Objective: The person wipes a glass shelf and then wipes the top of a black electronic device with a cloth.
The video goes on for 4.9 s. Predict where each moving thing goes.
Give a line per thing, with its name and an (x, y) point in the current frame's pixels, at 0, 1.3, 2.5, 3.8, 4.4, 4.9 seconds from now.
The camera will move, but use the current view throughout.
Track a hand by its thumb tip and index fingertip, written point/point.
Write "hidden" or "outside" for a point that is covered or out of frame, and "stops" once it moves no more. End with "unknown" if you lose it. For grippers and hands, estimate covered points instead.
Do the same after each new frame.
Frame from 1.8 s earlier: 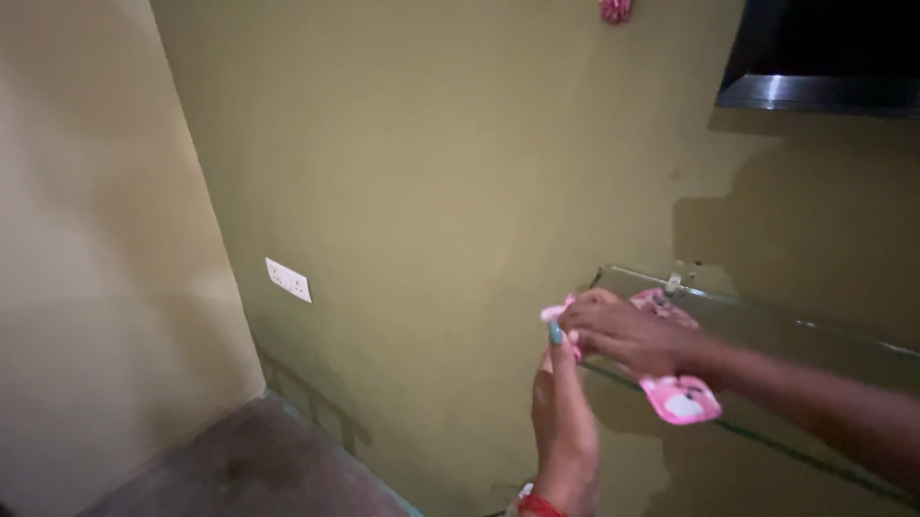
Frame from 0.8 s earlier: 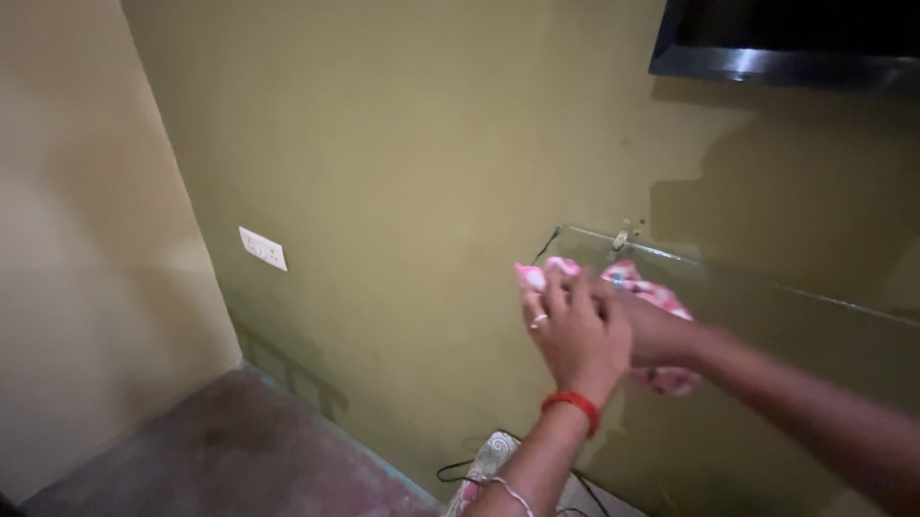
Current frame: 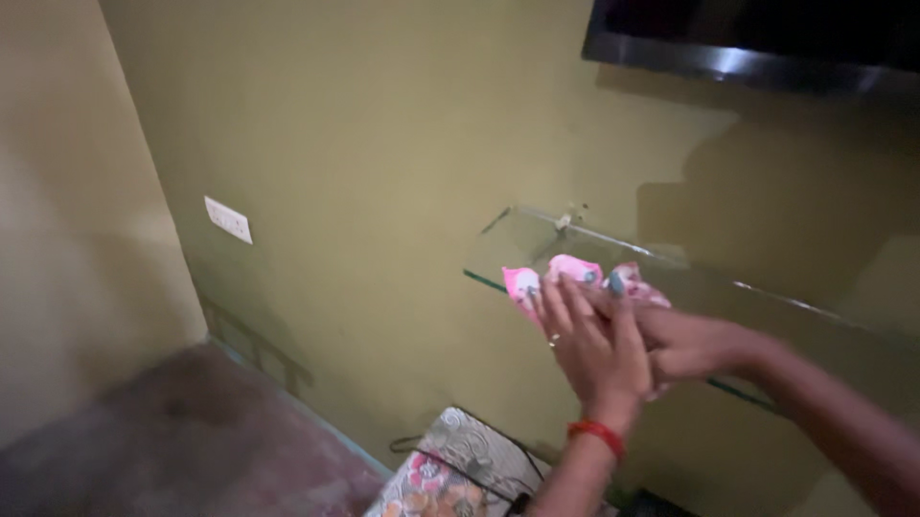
pink patterned cloth: (582, 287) (626, 300) outside outside outside outside
left hand: (621, 289)/(557, 271) (661, 300)/(575, 291) outside/(834, 417) outside outside outside
right hand: (606, 374)/(575, 301) (631, 365)/(590, 300) outside outside outside outside

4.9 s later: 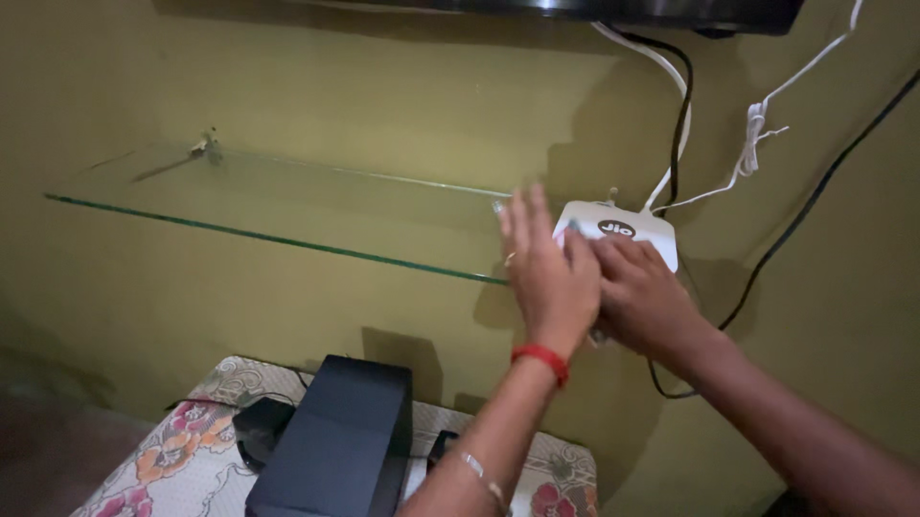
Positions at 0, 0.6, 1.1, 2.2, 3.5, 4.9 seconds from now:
pink patterned cloth: (582, 251) (612, 261) (550, 257) (688, 301) (700, 302) (710, 260)
left hand: (567, 229)/(509, 190) (605, 258)/(595, 227) (544, 260)/(537, 247) (635, 299)/(626, 256) (639, 285)/(624, 251) (631, 301)/(617, 260)
right hand: (583, 306)/(570, 255) (616, 297)/(617, 265) (555, 312)/(552, 273) (692, 244)/(690, 231) (694, 238)/(684, 254) (619, 210)/(613, 209)

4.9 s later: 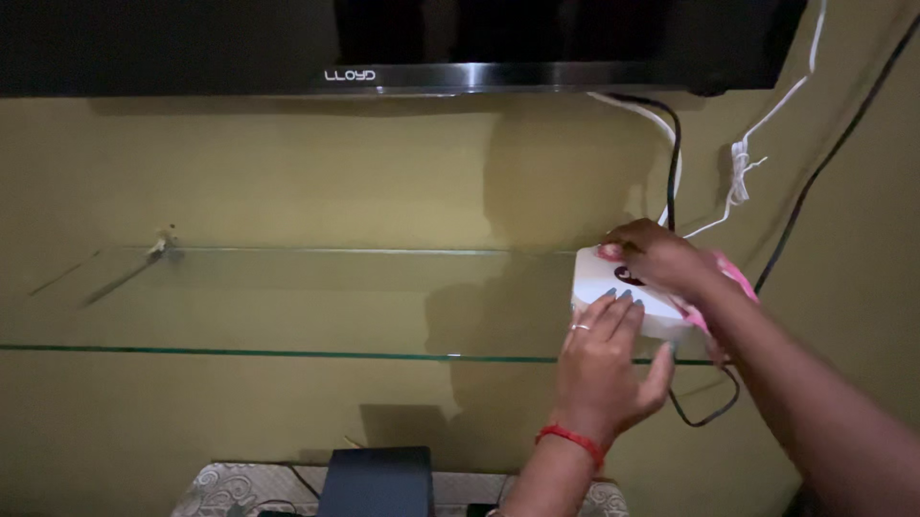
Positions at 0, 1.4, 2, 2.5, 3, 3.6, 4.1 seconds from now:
pink patterned cloth: (707, 287) (620, 312) (546, 326) (535, 331) (553, 282) (461, 282) (467, 270)
left hand: (660, 350)/(634, 309) (564, 289)/(565, 273) (486, 285)/(499, 253) (550, 329)/(555, 254) (567, 299)/(562, 256) (466, 306)/(455, 275) (509, 347)/(501, 283)
right hand: (613, 251)/(603, 248) (576, 258)/(574, 254) (491, 278)/(498, 271) (534, 278)/(530, 279) (543, 297)/(539, 276) (515, 310)/(513, 296) (482, 281)/(489, 271)

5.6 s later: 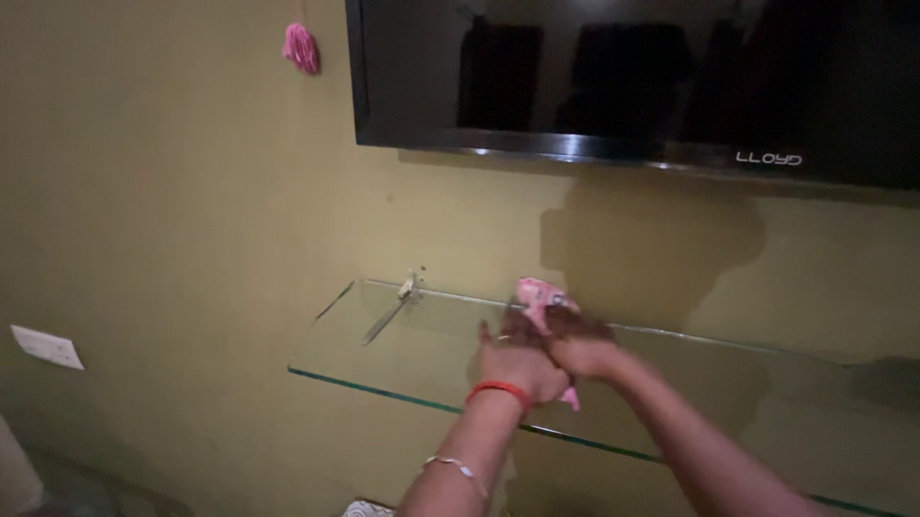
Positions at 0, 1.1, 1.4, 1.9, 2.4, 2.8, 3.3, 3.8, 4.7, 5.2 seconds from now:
pink patterned cloth: (546, 313) (457, 331) (446, 355) (462, 307) (466, 349) (536, 316) (415, 329) (432, 328) (494, 324) (608, 323)
left hand: (573, 381)/(538, 315) (468, 351)/(421, 299) (455, 335)/(408, 295) (459, 330)/(445, 322) (471, 320)/(439, 313) (467, 320)/(437, 317) (449, 322)/(426, 311) (444, 318)/(426, 315) (462, 320)/(437, 321) (470, 348)/(434, 321)
right hand: (534, 330)/(530, 326) (445, 338)/(437, 299) (416, 382)/(403, 334) (460, 326)/(462, 317) (455, 359)/(451, 341) (509, 356)/(487, 316) (412, 374)/(400, 332) (399, 363)/(405, 322) (453, 336)/(450, 325) (596, 330)/(573, 323)

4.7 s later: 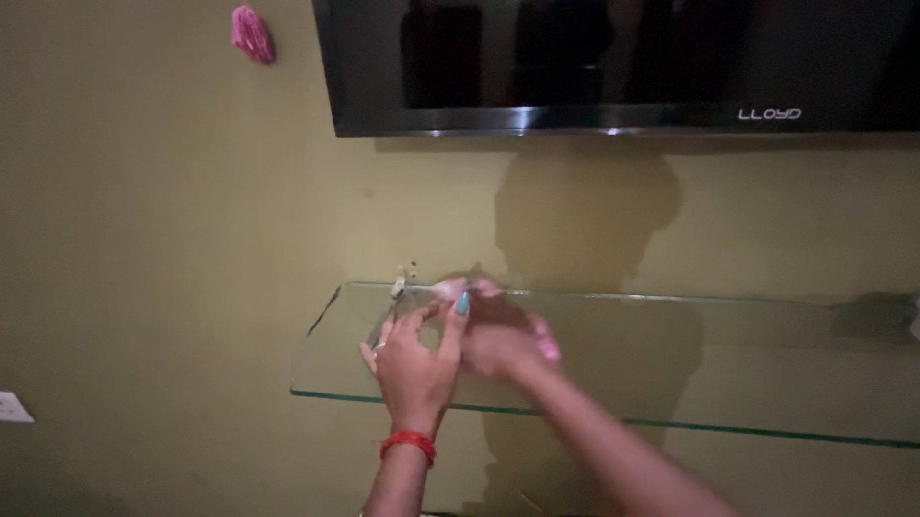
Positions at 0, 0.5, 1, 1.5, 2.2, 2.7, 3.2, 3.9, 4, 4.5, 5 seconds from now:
pink patterned cloth: (492, 309) (607, 291) (471, 322) (733, 305) (636, 372) (776, 373) (519, 381) (402, 392) (392, 370) (349, 302) (331, 309)
left hand: (460, 309)/(431, 314) (471, 337)/(428, 314) (485, 322)/(444, 303) (480, 312)/(444, 316) (467, 317)/(434, 314) (451, 314)/(443, 307) (461, 340)/(456, 335) (341, 333)/(336, 322) (350, 343)/(340, 328) (359, 344)/(346, 331) (368, 330)/(319, 315)
right hand: (451, 327)/(445, 315) (597, 300)/(570, 296) (442, 383)/(452, 331) (699, 305)/(686, 298) (628, 402)/(626, 369) (747, 368)/(768, 358) (480, 388)/(465, 366) (325, 377)/(330, 358) (322, 365)/(327, 338) (339, 313)/(335, 301) (315, 333)/(315, 305)

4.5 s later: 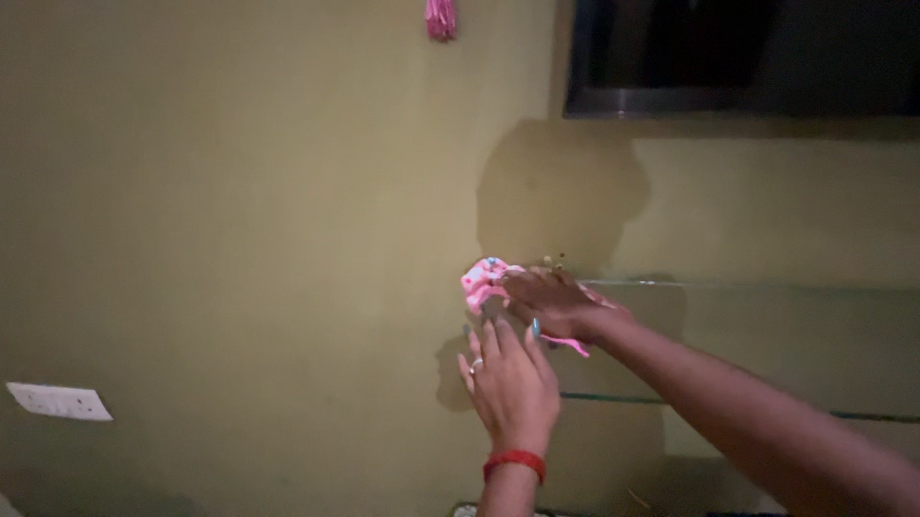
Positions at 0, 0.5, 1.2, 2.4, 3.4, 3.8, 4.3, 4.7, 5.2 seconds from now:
pink patterned cloth: (506, 292) (503, 298) (594, 377) (615, 287) (678, 294) (721, 298) (853, 299) (917, 294) (909, 299)
left hand: (528, 334)/(499, 320) (562, 320)/(489, 304) (522, 316)/(500, 318) (631, 313)/(605, 293) (662, 296)/(637, 263) (690, 284)/(678, 281) (833, 286)/(818, 284) (912, 299)/(897, 291) (884, 295)/(873, 285)
right hand: (505, 302)/(483, 291) (494, 321)/(478, 294) (534, 350)/(512, 354) (625, 316)/(602, 279) (691, 294)/(666, 284) (735, 299)/(715, 292) (877, 299)/(852, 283) outside outside/(902, 285)

